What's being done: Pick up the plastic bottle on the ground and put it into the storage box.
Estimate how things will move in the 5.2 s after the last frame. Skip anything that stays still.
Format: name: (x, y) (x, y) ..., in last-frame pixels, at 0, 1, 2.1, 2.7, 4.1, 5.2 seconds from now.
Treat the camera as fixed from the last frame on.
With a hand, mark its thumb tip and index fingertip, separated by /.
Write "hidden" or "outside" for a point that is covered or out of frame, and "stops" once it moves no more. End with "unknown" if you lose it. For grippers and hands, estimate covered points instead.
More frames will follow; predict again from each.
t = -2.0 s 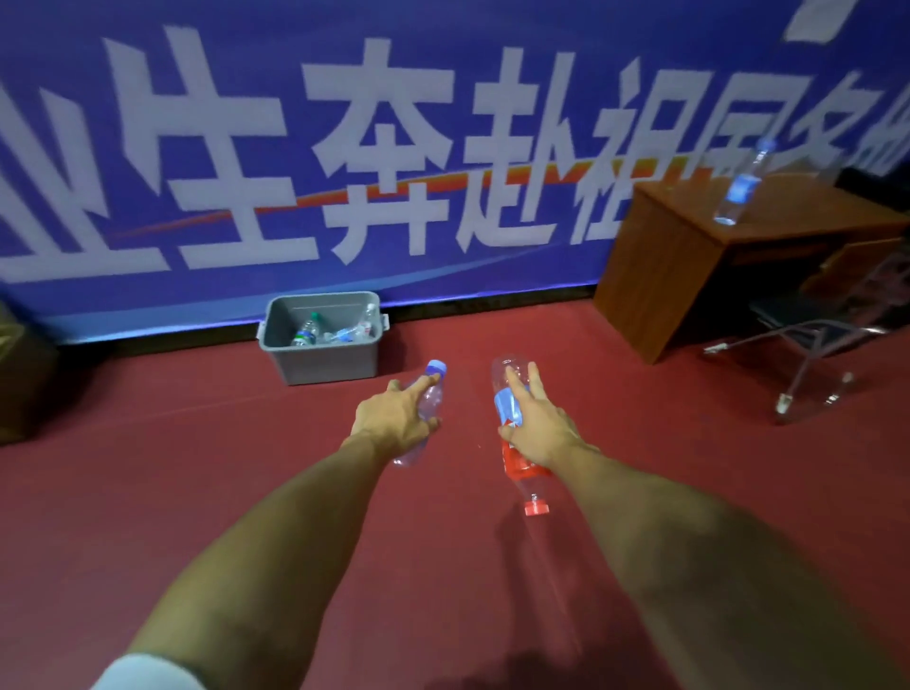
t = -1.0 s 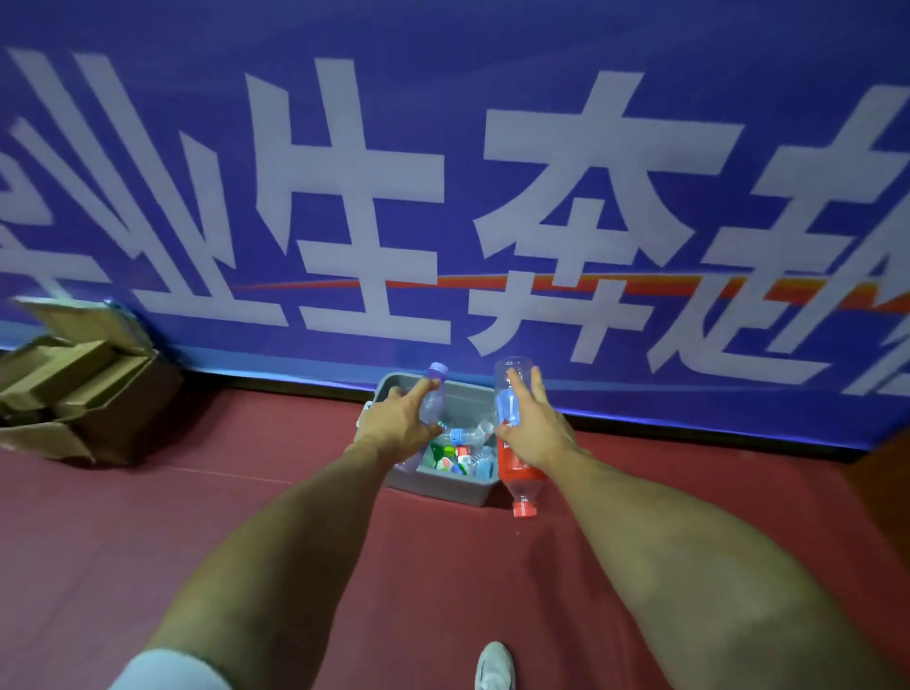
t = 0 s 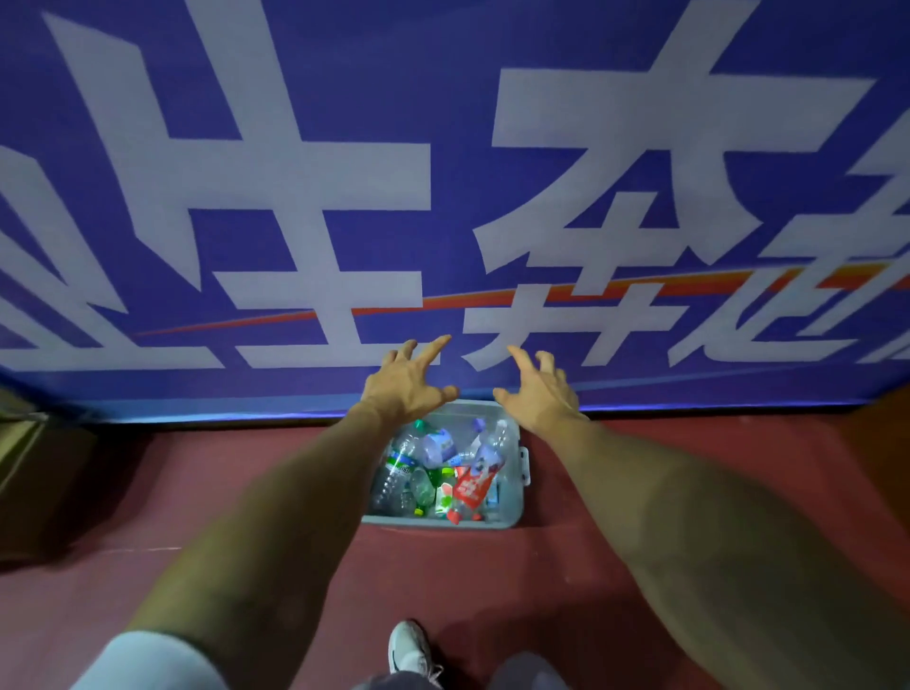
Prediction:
left hand: (456, 387)/(445, 332) (415, 453)/(377, 412) unknown
right hand: (498, 387)/(513, 344) (455, 418)/(438, 372) unknown

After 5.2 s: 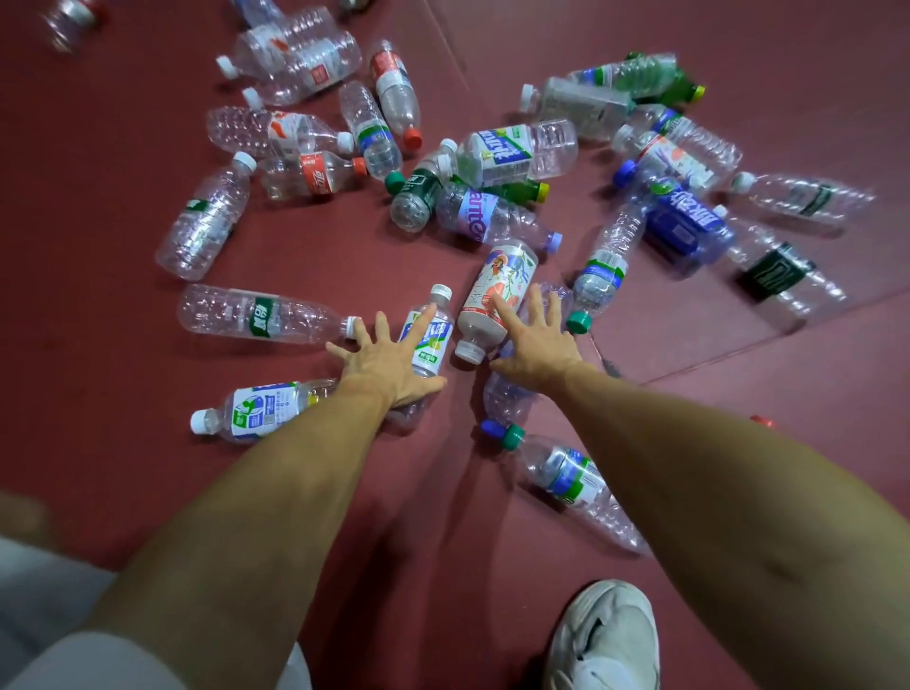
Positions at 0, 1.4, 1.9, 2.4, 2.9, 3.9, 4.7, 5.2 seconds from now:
white-capped bottle with blue, green and white label: (421, 356) (416, 360) (438, 319) (560, 64) hidden hidden hidden hidden
blue-capped bottle with loose blue label: (515, 381) (542, 373) (534, 351) (868, 108) hidden hidden hidden hidden
left hand: (448, 378)/(430, 300) (452, 383)/(421, 304) (468, 346)/(444, 267) outside unknown
right hand: (499, 360)/(498, 291) (506, 380)/(553, 306) (508, 366)/(542, 280) outside unknown

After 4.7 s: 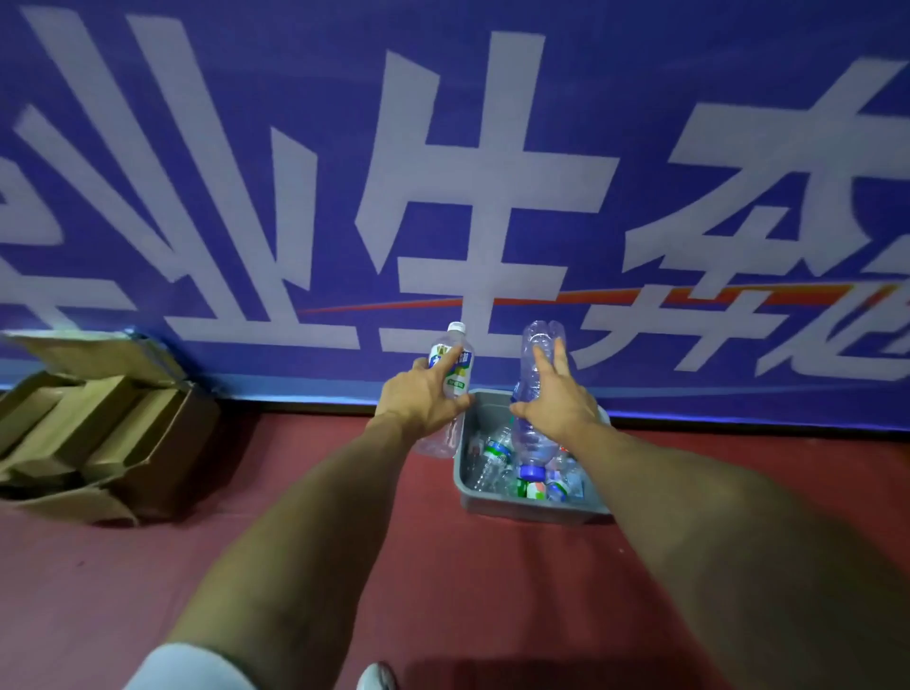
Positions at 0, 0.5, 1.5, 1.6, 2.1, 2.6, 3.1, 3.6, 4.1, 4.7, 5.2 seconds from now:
white-capped bottle with blue, green and white label: (446, 387) (520, 389) (534, 488) (534, 488) (534, 488) hidden hidden hidden hidden hidden hidden
blue-capped bottle with loose blue label: (537, 398) (583, 391) (569, 476) (569, 476) (569, 476) hidden hidden hidden hidden hidden hidden
left hand: (472, 390)/(457, 342) (575, 381)/(558, 343) (564, 361)/(546, 333) (563, 352)/(545, 325) (478, 392)/(441, 362) outside unknown
right hand: (511, 403)/(537, 340) (591, 388)/(603, 339) (603, 372)/(608, 337) (603, 361)/(606, 325) (521, 390)/(495, 350) outside unknown

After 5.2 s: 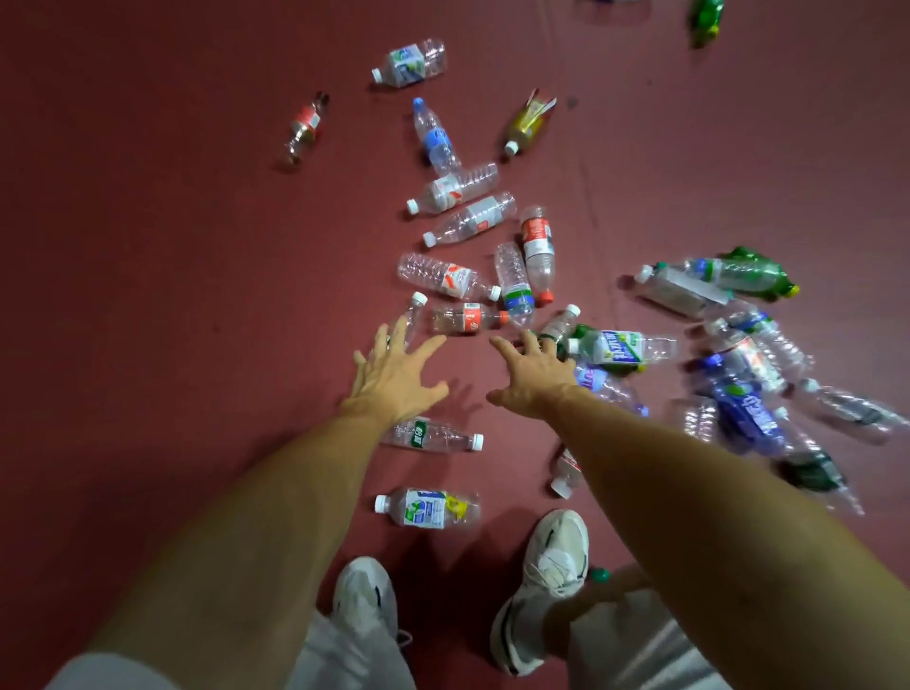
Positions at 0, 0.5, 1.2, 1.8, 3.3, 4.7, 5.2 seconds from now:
white-capped water bottle with dark green label: (404, 326) (404, 326) (404, 326) (399, 338) (385, 360) hidden hidden
white-capped water bottle with dark green label: (427, 435) (427, 435) (422, 434) (453, 396) (460, 385) hidden hidden
left hand: (445, 382)/(441, 331) (428, 399)/(408, 355) (417, 403)/(397, 364) (423, 398)/(398, 362) (405, 394)/(389, 350) unknown
right hand: (485, 395)/(491, 334) (447, 412)/(457, 363) (432, 448)/(428, 406) (463, 399)/(451, 360) (443, 407)/(447, 353) unknown

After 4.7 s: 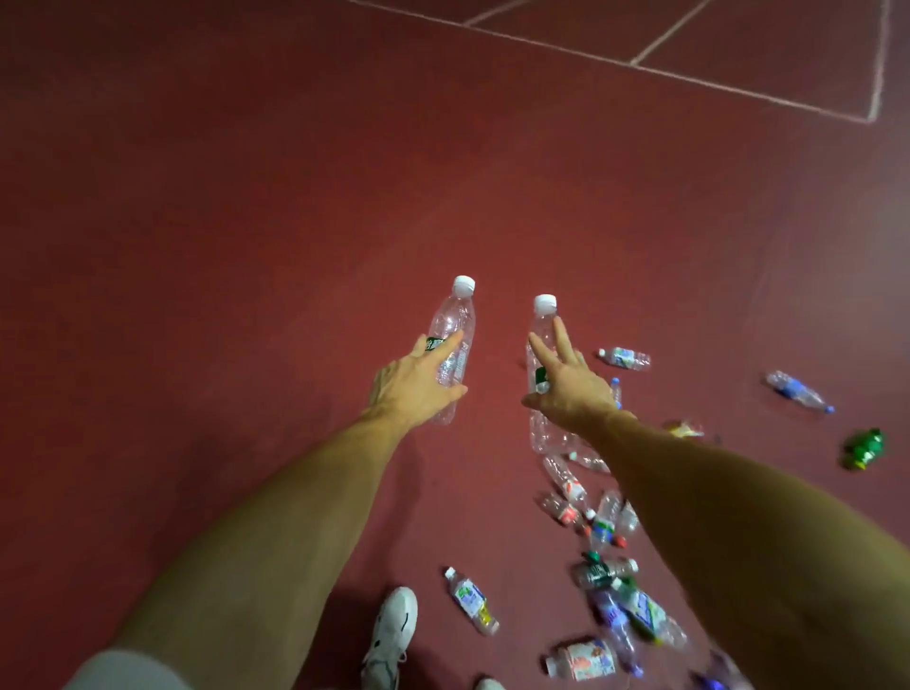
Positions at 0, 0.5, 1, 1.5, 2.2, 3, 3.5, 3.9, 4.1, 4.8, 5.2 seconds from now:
white-capped water bottle with dark green label: (449, 349) outside hidden hidden hidden hidden hidden hidden hidden hidden hidden
white-capped water bottle with dark green label: (546, 374) (202, 401) outside hidden hidden hidden hidden hidden hidden hidden hidden
left hand: (465, 384)/(460, 327) (54, 505)/outside outside unknown
right hand: (522, 400)/(530, 330) (179, 460)/(116, 379) outside unknown

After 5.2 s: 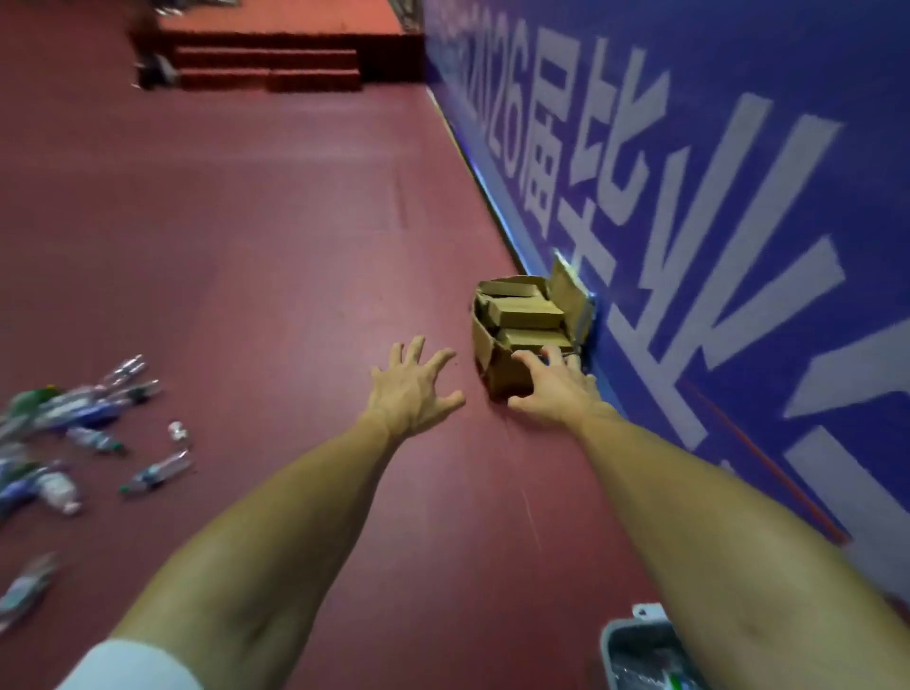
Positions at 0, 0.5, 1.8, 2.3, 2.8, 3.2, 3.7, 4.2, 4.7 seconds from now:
left hand: (460, 393)/(450, 350) (115, 383)/(88, 351) outside outside outside (16, 450)/outside (74, 481)/(46, 475) (71, 488)/(45, 479) (72, 488)/(45, 480)
right hand: (508, 402)/(514, 356) (177, 378)/(171, 336) outside outside outside (44, 441)/(29, 429) (88, 460)/(76, 441) (92, 460)/(78, 447) (83, 466)/(69, 451)

